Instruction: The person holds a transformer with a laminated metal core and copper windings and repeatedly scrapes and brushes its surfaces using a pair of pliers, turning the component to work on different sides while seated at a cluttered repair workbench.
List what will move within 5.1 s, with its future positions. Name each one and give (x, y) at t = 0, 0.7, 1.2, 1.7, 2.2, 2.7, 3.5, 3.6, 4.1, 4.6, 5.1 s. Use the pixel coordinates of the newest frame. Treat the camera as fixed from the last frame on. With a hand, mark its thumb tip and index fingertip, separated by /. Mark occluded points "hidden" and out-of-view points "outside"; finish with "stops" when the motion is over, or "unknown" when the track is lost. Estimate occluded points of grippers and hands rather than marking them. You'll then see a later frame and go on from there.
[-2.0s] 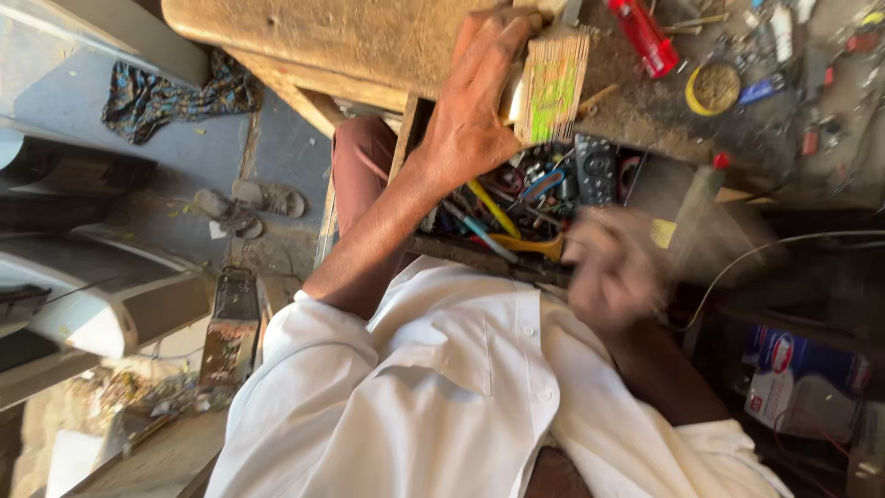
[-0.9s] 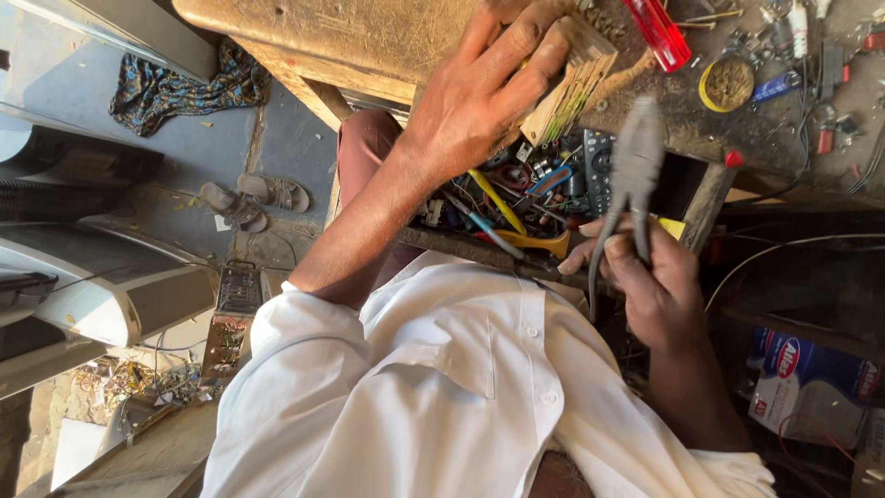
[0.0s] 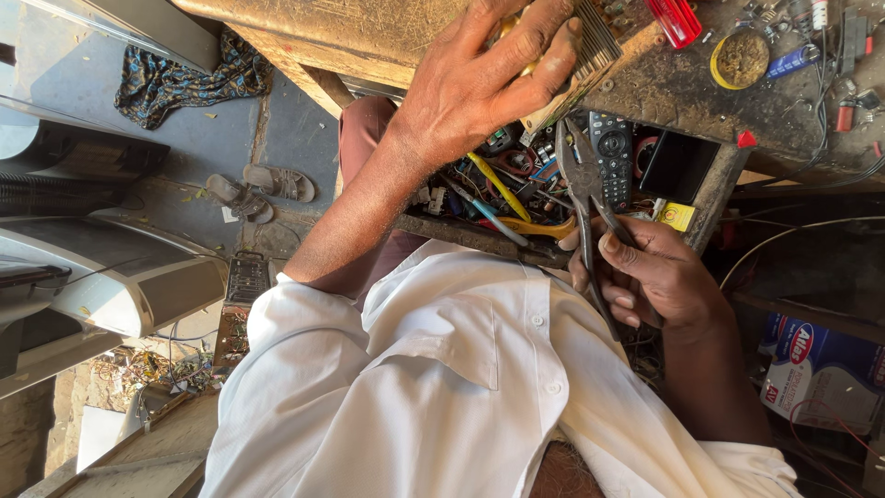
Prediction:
laminated transformer with green label: (567, 64) (563, 66) (563, 69) (570, 76) (577, 47) outside outside outside outside outside (587, 58)
metal pliers: (586, 198) (584, 201) (583, 200) (590, 207) (606, 184) (609, 151) outside outside (816, 135) (716, 36) (681, 146)
thin metal lamination strip: hidden hidden hidden hidden hidden (583, 55) (583, 45) (594, 52) (648, 89) outside outside
left hand: (523, 78)/(556, 44) (521, 75)/(553, 53) (527, 69)/(545, 45) (533, 85)/(557, 31) (584, 78)/outside (572, 82)/outside (560, 44)/outside (559, 50)/outside (572, 64)/outside (573, 66)/outside (553, 107)/(575, 13)
right hand: (608, 238)/(578, 249) (617, 239)/(576, 245) (615, 236)/(579, 259) (615, 243)/(582, 274) (622, 215)/(590, 245) (630, 185)/(595, 214) (575, 71)/(635, 31) (582, 71)/(646, 32) (677, 134)/(723, 132) (691, 94)/(683, 64) (665, 196)/(711, 140)

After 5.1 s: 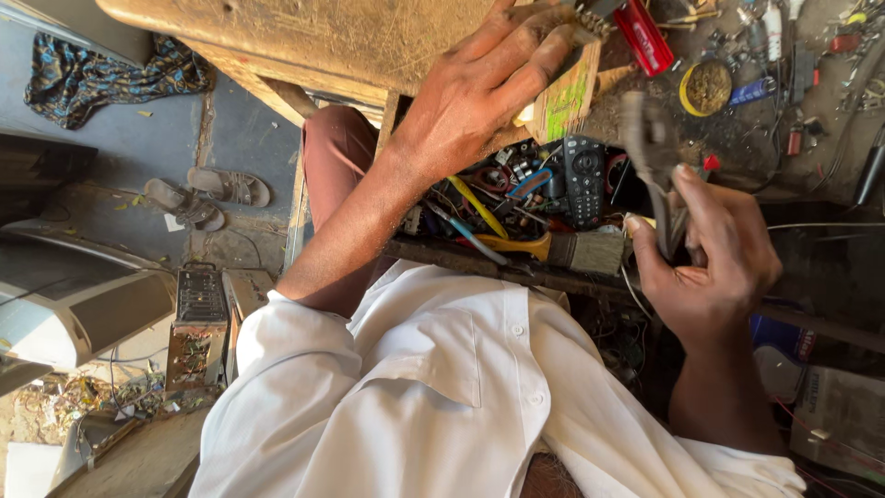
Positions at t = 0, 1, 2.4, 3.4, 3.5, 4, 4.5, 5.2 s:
laminated transformer with green label: (563, 86) (567, 106) (553, 91) (529, 37) (528, 36) (517, 22) (511, 16) (519, 31)
metal pliers: (653, 173) (640, 213) (603, 202) (580, 183) (577, 174) (574, 191) (689, 142) (574, 172)
thin metal lamination strip: hidden hidden hidden hidden hidden (550, 105) (723, 16) outside
left hand: (528, 130)/(553, 44) (519, 118)/(562, 83) (511, 105)/(546, 46) (534, 119)/outside (535, 118)/outside (529, 112)/outside (532, 96)/outside (535, 106)/outside
right hand: (637, 218)/(682, 172) (626, 254)/(664, 206) (598, 241)/(635, 197) (593, 225)/(561, 204) (592, 216)/(560, 195) (584, 220)/(561, 220) (669, 187)/(652, 168) (590, 206)/(560, 189)

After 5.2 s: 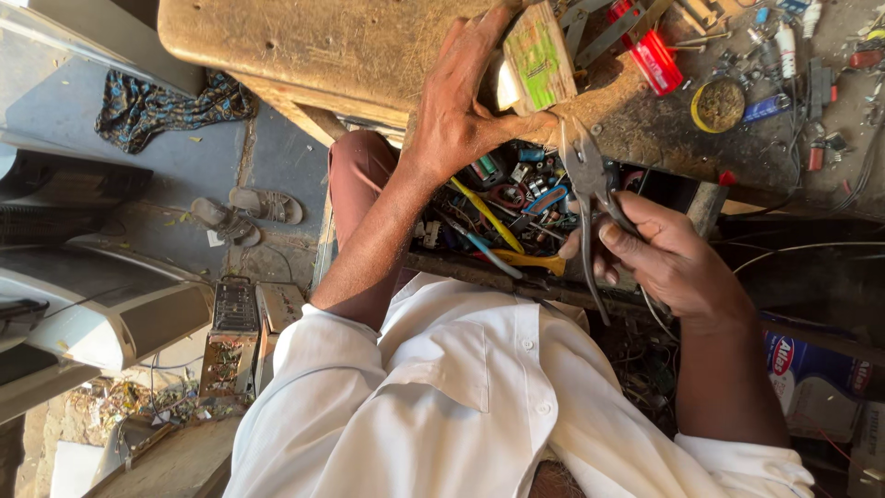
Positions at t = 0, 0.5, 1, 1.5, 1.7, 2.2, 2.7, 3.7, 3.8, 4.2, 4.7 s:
laminated transformer with green label: (534, 58) (534, 58) (523, 50) (516, 42) (502, 42) (520, 47) (522, 56) stops
metal pliers: (590, 191) (591, 179) (588, 204) (594, 237) (617, 244) (675, 94) (606, 176) (581, 176) (580, 176) (575, 174) (582, 169)
thin metal lamination strip: hidden hidden (560, 117) (552, 136) (573, 137) (618, 142) (675, 148) stops
left hand: (551, 128)/(504, 8) (553, 129)/(504, 7) (545, 131)/outside (539, 102)/outside (526, 73)/outside (540, 125)/outside (538, 128)/outside stops
right hand: (607, 225)/(577, 208) (601, 213)/(574, 203) (594, 230)/(576, 233) (599, 263)/(583, 261) (625, 280)/(606, 277) (666, 131)/(650, 130) (613, 203)/(586, 198) (588, 207)/(563, 203) (588, 207)/(563, 203) (580, 204)/(553, 199) (592, 186)/(553, 194)

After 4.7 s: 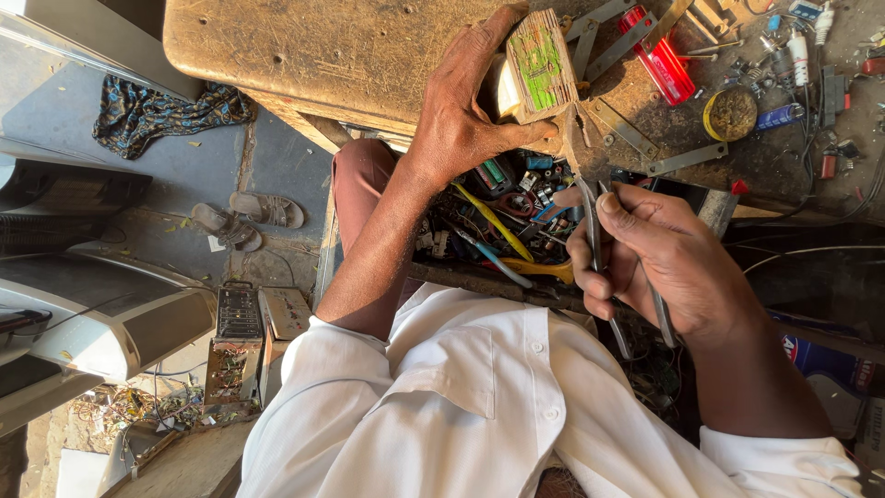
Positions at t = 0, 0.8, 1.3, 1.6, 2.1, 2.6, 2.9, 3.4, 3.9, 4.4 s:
laminated transformer with green label: (536, 66) (535, 68) (525, 62) (527, 63) (530, 67) (531, 65) (531, 63) (532, 60) (514, 83) (515, 71)
metal pliers: (595, 180) (593, 250) (676, 210) (672, 107) (623, 183) (617, 170) (600, 153) (603, 158) (775, 194) (688, 107)
thin metal lamination strip: (574, 105) (566, 163) (678, 78) (667, 18) (667, 18) (667, 18) (667, 18) hidden hidden hidden
left hand: (556, 138)/(514, 8) (549, 144)/(511, 11) (543, 134)/(503, 6) (547, 136)/outside (546, 143)/(510, 3) (534, 130)/(505, 4) (530, 127)/(509, 2) (508, 125)/(499, 13) (521, 142)/(501, 51) (535, 127)/(495, 31)
right hand: (606, 197)/(565, 204) (596, 272)/(581, 281) (667, 238)/(652, 228) (663, 133)/(655, 138) (628, 215)/(593, 194) (618, 239)/(618, 159) (611, 213)/(627, 150) (620, 214)/(651, 161) (704, 237)/(740, 221) (649, 151)/(689, 137)

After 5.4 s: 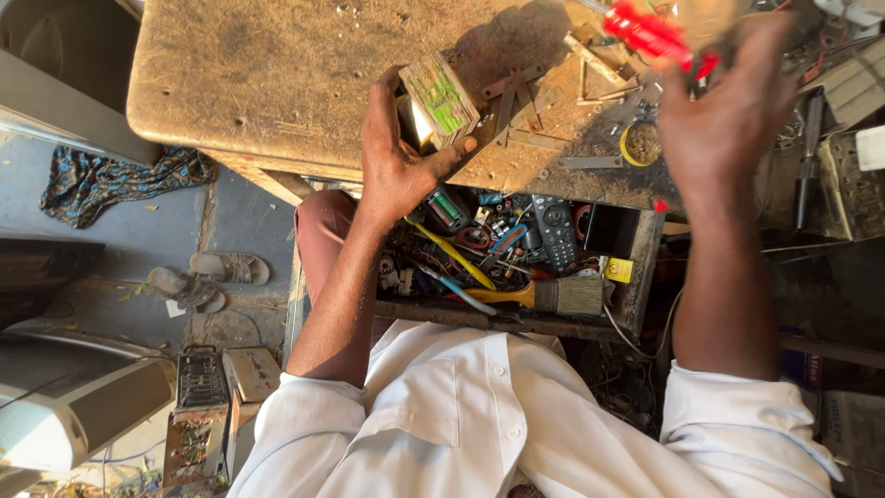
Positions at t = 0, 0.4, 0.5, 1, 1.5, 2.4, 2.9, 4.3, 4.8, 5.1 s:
laminated transformer with green label: (436, 101) (437, 102) (437, 101) (445, 98) (467, 135) (461, 117) (454, 124) (467, 143) stops
metal pliers: (719, 35) (853, 23) (839, 20) (700, 87) (583, 143) (551, 131) (654, 255) (642, 351) (551, 246) (527, 235)
red-handled screwdriver: (647, 35) (773, 0) (752, 4) (708, 70) stops
left hand: (472, 143)/(407, 67) (475, 143)/(411, 65) (476, 142)/(410, 66) (476, 139)/(416, 59) (485, 162)/(454, 90) (496, 131)/(408, 75) (480, 130)/(413, 65) (477, 135)/(442, 90) (470, 129)/(434, 94) (474, 128)/(440, 98)
right hand: (669, 73)/(727, 44) (765, 35)/outside (759, 28)/outside (780, 10)/(767, 0) (538, 218)/(564, 197) (500, 186)/(538, 150) (558, 255)/(619, 218) (558, 269)/(596, 280) (529, 258)/(553, 268) (526, 262)/(550, 270)

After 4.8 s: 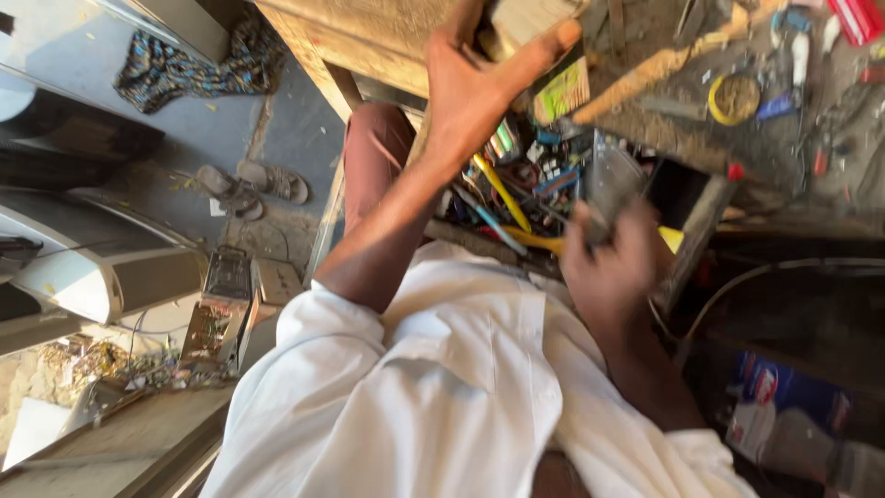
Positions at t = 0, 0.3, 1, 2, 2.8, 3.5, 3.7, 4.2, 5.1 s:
metal pliers: (608, 194) (585, 179) (618, 191) (603, 209) (545, 194) (549, 193) (549, 187) (563, 194) (547, 177)
left hand: (557, 37)/outside (562, 35)/(531, 3) (547, 19)/(527, 2) (510, 7)/(527, 22) (499, 8)/(537, 29) (515, 18)/(530, 29) (524, 18)/(529, 20) outside/(555, 8) outside
right hand: (581, 202)/(604, 217) (576, 208)/(600, 220) (595, 199)/(615, 214) (577, 238)/(585, 212) (547, 236)/(522, 215) (548, 221)/(527, 220) (547, 210)/(534, 223) (559, 217)/(545, 234) (544, 199)/(530, 215)

